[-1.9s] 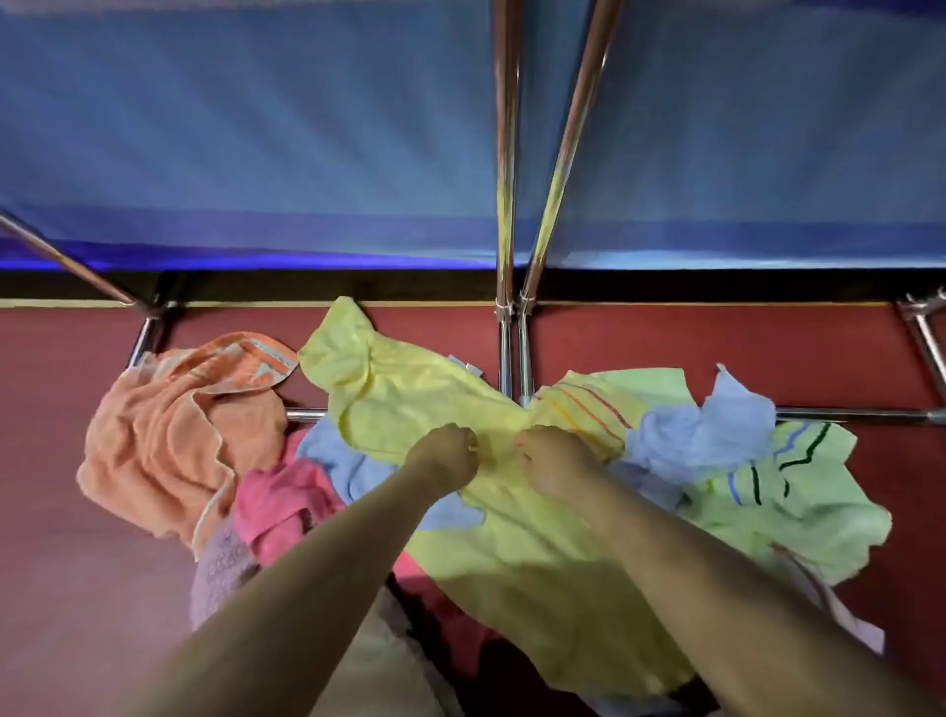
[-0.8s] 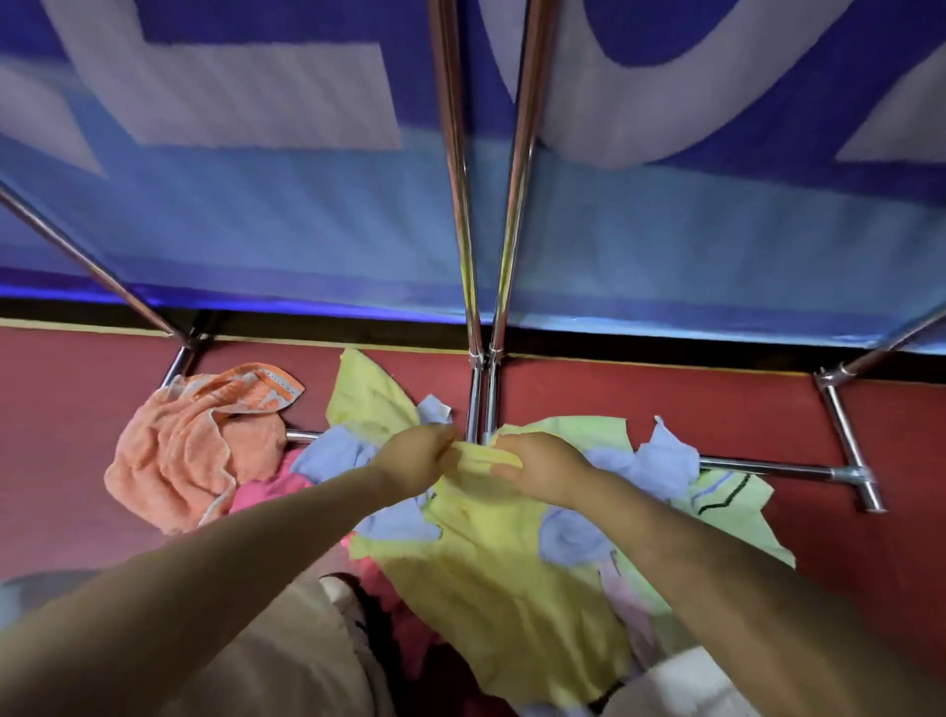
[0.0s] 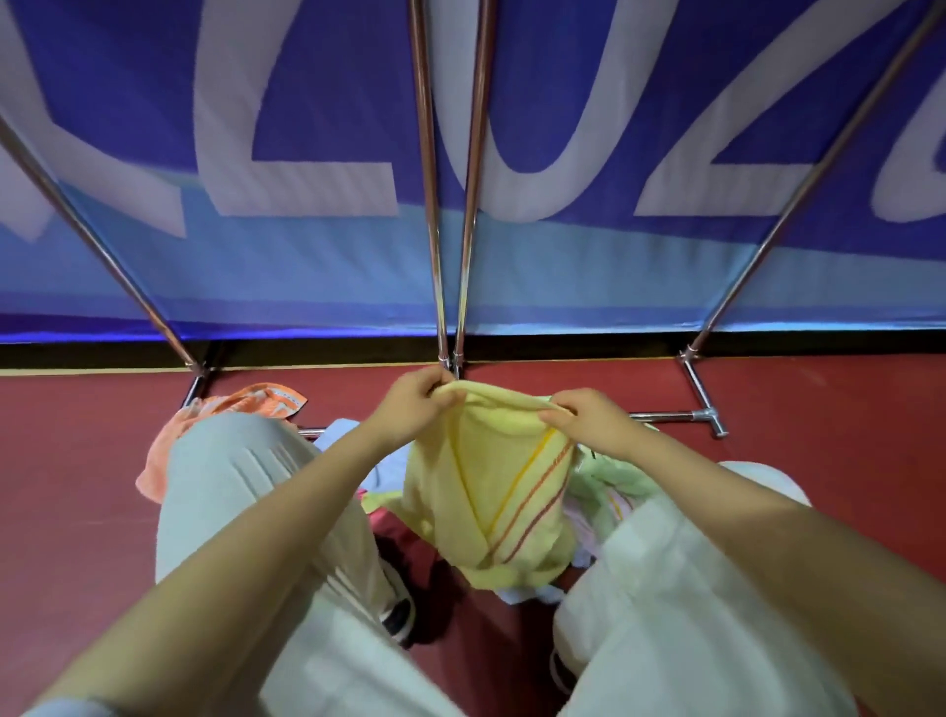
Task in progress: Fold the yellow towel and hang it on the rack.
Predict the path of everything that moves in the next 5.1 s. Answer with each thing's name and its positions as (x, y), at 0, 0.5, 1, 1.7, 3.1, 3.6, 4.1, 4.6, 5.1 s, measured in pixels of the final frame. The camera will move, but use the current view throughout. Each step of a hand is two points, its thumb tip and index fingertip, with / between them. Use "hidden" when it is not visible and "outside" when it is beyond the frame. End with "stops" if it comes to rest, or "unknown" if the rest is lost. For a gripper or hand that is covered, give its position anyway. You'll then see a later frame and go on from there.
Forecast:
yellow towel with red and orange stripes: (491, 473) (488, 450) (498, 461) (499, 467) (503, 466) (497, 453) (487, 463) (476, 480) (491, 453)
left hand: (460, 391)/(453, 398) (450, 412)/(436, 417) (445, 429)/(436, 443) (454, 397)/(461, 406) (414, 451)/(402, 462) (376, 431)/(366, 439) (369, 409)/(379, 417) (429, 390)/(443, 400) (470, 383)/(490, 383)
right hand: (540, 412)/(567, 425) (562, 405)/(551, 406) (586, 395)/(572, 395) (574, 397)/(562, 405) (625, 416)/(613, 424) (637, 415)/(624, 422) (617, 425)/(612, 423) (549, 410)/(537, 399) (515, 399)/(511, 372)

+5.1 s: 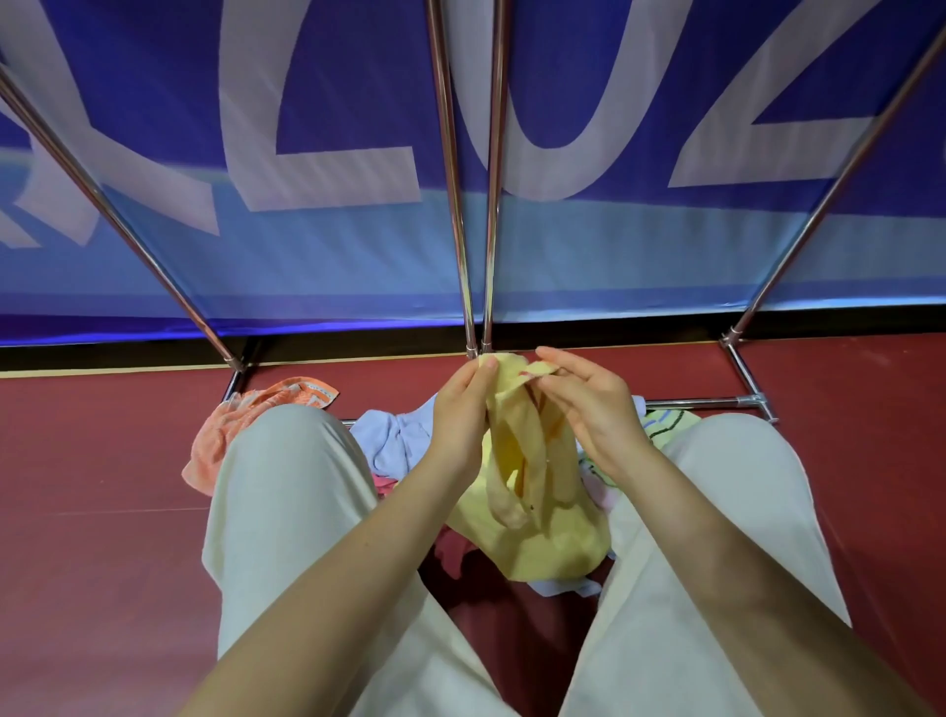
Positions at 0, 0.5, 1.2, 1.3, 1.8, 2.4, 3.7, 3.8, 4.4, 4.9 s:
yellow towel with red and orange stripes: (517, 436) (527, 440) (541, 456) (546, 457) (553, 454) (528, 446) (440, 464) (441, 463) (447, 477) (464, 445)
left hand: (494, 363)/(516, 363) (504, 363)/(526, 362) (531, 377)/(551, 376) (534, 381)/(556, 378) (531, 381)/(557, 379) (511, 362)/(532, 369) (354, 380)/(369, 393) (356, 386)/(374, 395) (341, 389)/(359, 395) (325, 414)/(340, 426)
right hand: (542, 379)/(537, 351) (545, 375)/(551, 389) (545, 372)/(538, 376) (550, 372)/(548, 379) (559, 366)/(561, 373) (533, 381)/(540, 391) (538, 463)/(548, 441) (544, 467)/(550, 457) (551, 445)/(556, 450) (568, 389)/(563, 397)

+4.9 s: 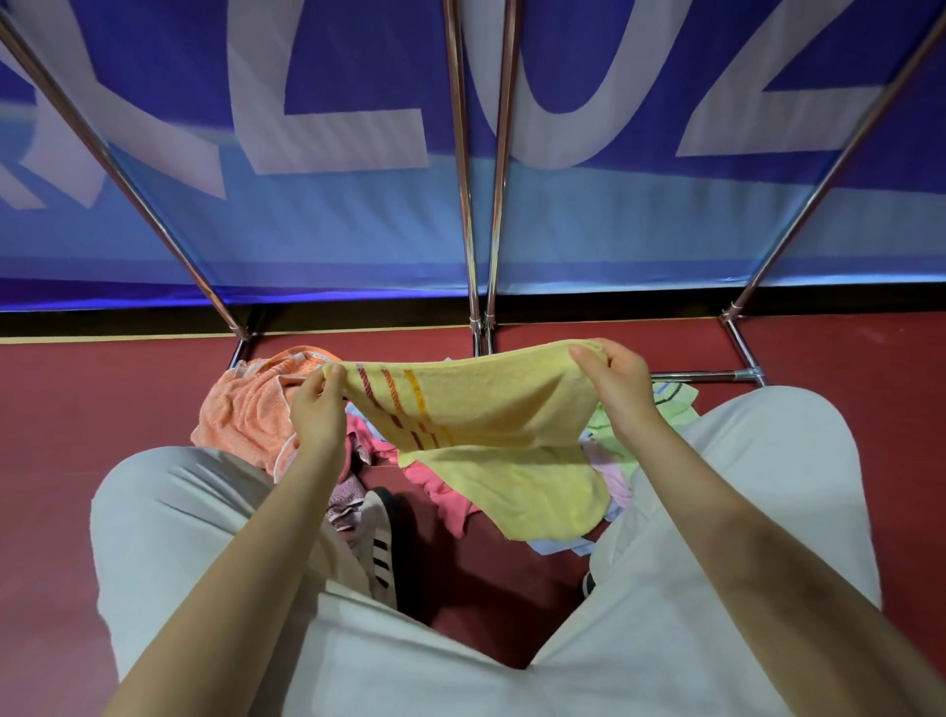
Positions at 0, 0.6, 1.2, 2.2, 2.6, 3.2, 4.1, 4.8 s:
yellow towel with red and orange stripes: (473, 399) (488, 431) (492, 417) (522, 428) (529, 439) (524, 422) (488, 413) (494, 407)
left hand: (338, 368)/(353, 379) (367, 359)/(383, 374) (454, 352)/(468, 364) (508, 352)/(532, 357) (503, 350)/(525, 353) (513, 345)/(534, 370) (462, 345)/(473, 358) (479, 367)/(486, 376)
right hand: (574, 346)/(569, 354) (598, 362)/(620, 384) (521, 358)/(524, 376) (534, 353)/(524, 338) (528, 352)/(527, 353) (538, 347)/(539, 353) (516, 397)/(531, 406) (532, 390)/(535, 388)

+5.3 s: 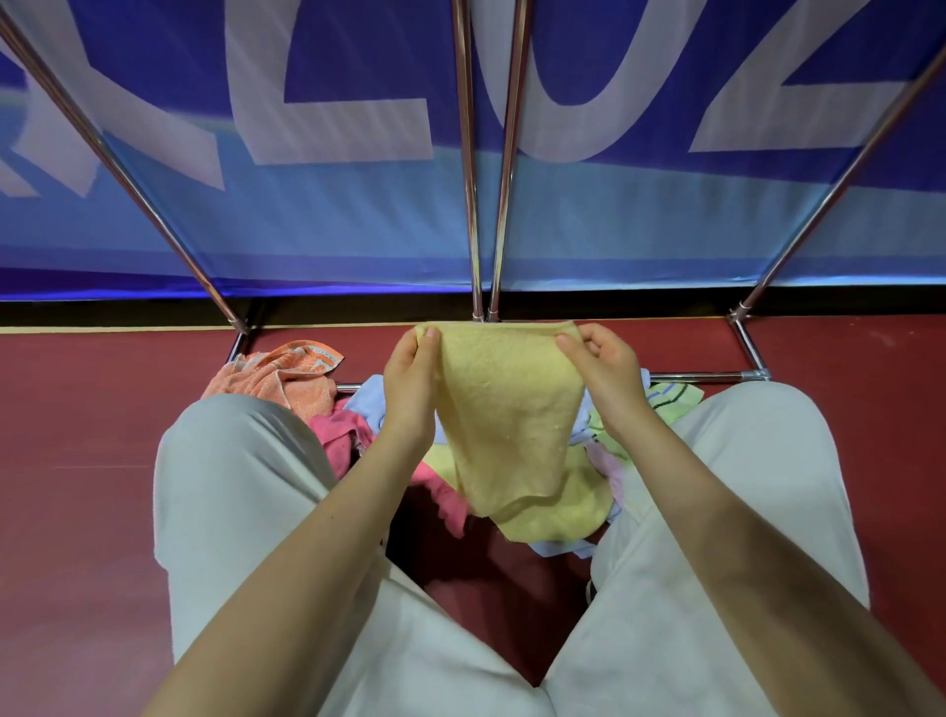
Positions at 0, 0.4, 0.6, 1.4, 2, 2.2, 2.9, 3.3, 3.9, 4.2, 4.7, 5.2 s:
yellow towel with red and orange stripes: (506, 411) (522, 402) (526, 411) (553, 411) (555, 416) (553, 424) (473, 389) (476, 304) outside outside outside outside
left hand: (439, 326)/(445, 341) (464, 342)/(479, 340) (481, 343)/(494, 342) (531, 346)/(553, 342) (537, 331)/(563, 347) (528, 345)/(543, 349) (438, 299)/(452, 296) (376, 193)/(398, 204) outside outside outside outside
right hand: (559, 338)/(559, 349) (576, 335)/(588, 357) (560, 339)/(574, 359) (559, 355)/(549, 349) (557, 337)/(554, 356) (561, 337)/(556, 358) (476, 442)/(471, 434) (511, 324)/(515, 338) outside outside outside outside

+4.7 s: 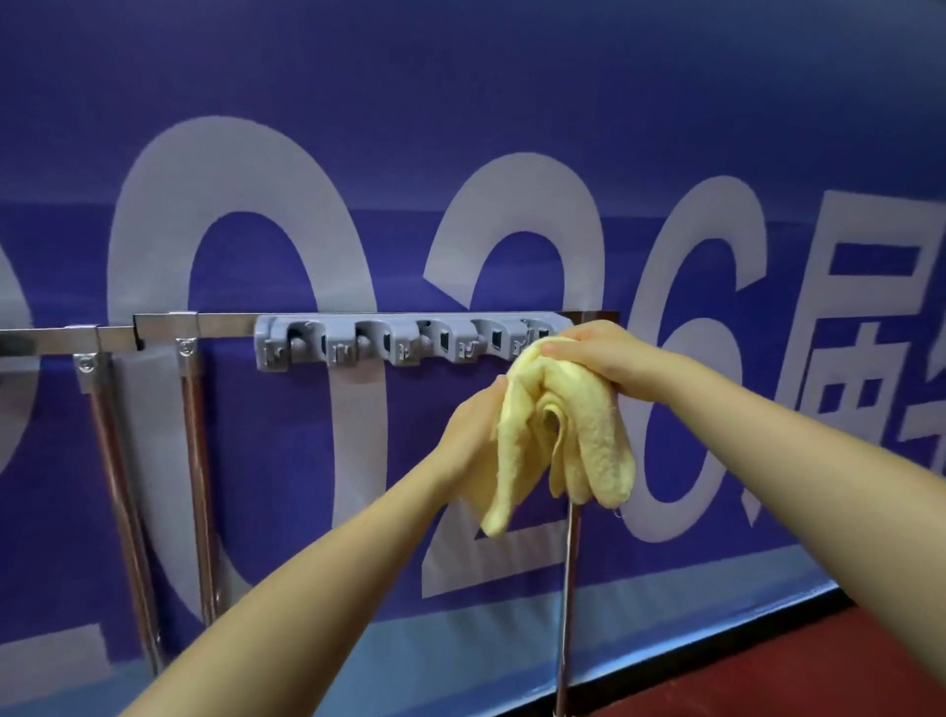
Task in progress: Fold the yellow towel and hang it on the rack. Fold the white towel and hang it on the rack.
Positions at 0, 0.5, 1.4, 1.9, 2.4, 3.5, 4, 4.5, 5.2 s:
yellow towel with red and orange stripes: (554, 414) (595, 385) (584, 394) (575, 396) (570, 397) hidden hidden hidden (506, 494)
left hand: (512, 378)/(529, 402) (544, 369)/(549, 385) (545, 385)/(560, 399) (564, 368)/(579, 376) (525, 391)/(536, 396) outside outside outside outside
right hand: (535, 347)/(537, 364) (578, 340)/(582, 348) (592, 326)/(586, 334) (591, 356)/(576, 376) (599, 351)/(599, 349) outside outside outside outside

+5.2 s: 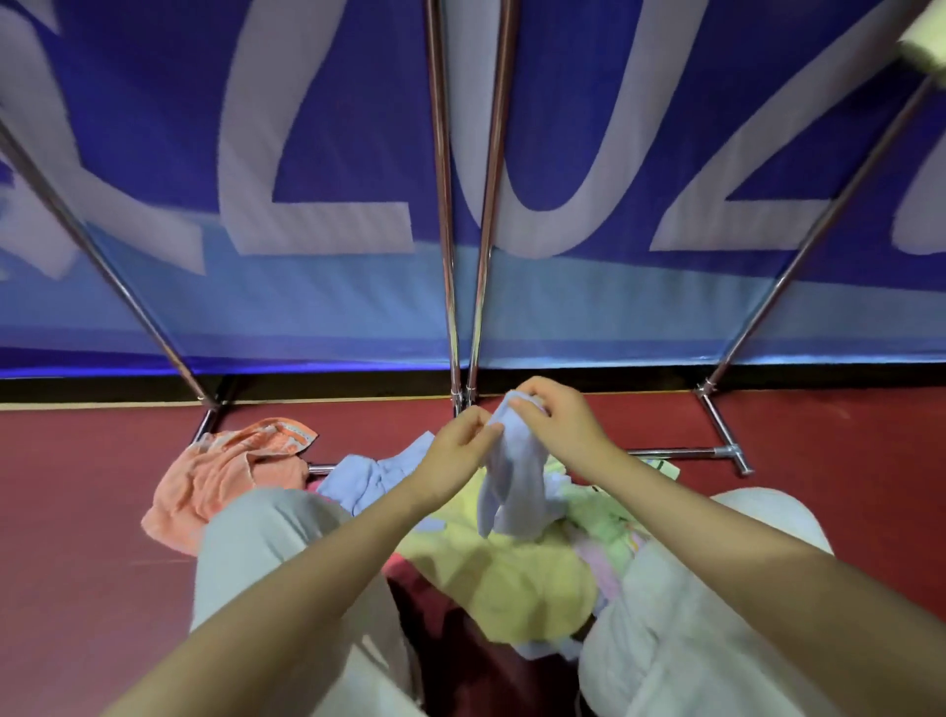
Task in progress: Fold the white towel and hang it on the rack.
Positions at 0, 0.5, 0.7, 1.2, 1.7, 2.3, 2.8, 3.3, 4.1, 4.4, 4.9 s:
pale bluish-white towel: (516, 470) (501, 553) (512, 557) (487, 542) (511, 544) (545, 523) (492, 560) (500, 545) (525, 528) (514, 520) (510, 520)
left hand: (496, 426)/(493, 439) (492, 502)/(485, 519) (451, 480)/(453, 492) (410, 466)/(416, 483) (441, 490)/(437, 503) (453, 510)/(441, 528) (485, 478)/(494, 483) (471, 494)/(449, 520) (434, 472)/(427, 510) (433, 483)/(435, 502) (413, 462)/(416, 474)
right hand: (515, 402)/(512, 407) (531, 515)/(542, 527) (536, 528)/(560, 544) (549, 518)/(578, 534) (596, 483)/(604, 500) (676, 456)/(668, 463) (509, 488)/(494, 473) (545, 466)/(544, 477) (656, 466)/(648, 477) (645, 456)/(636, 466) (620, 471)/(616, 481)

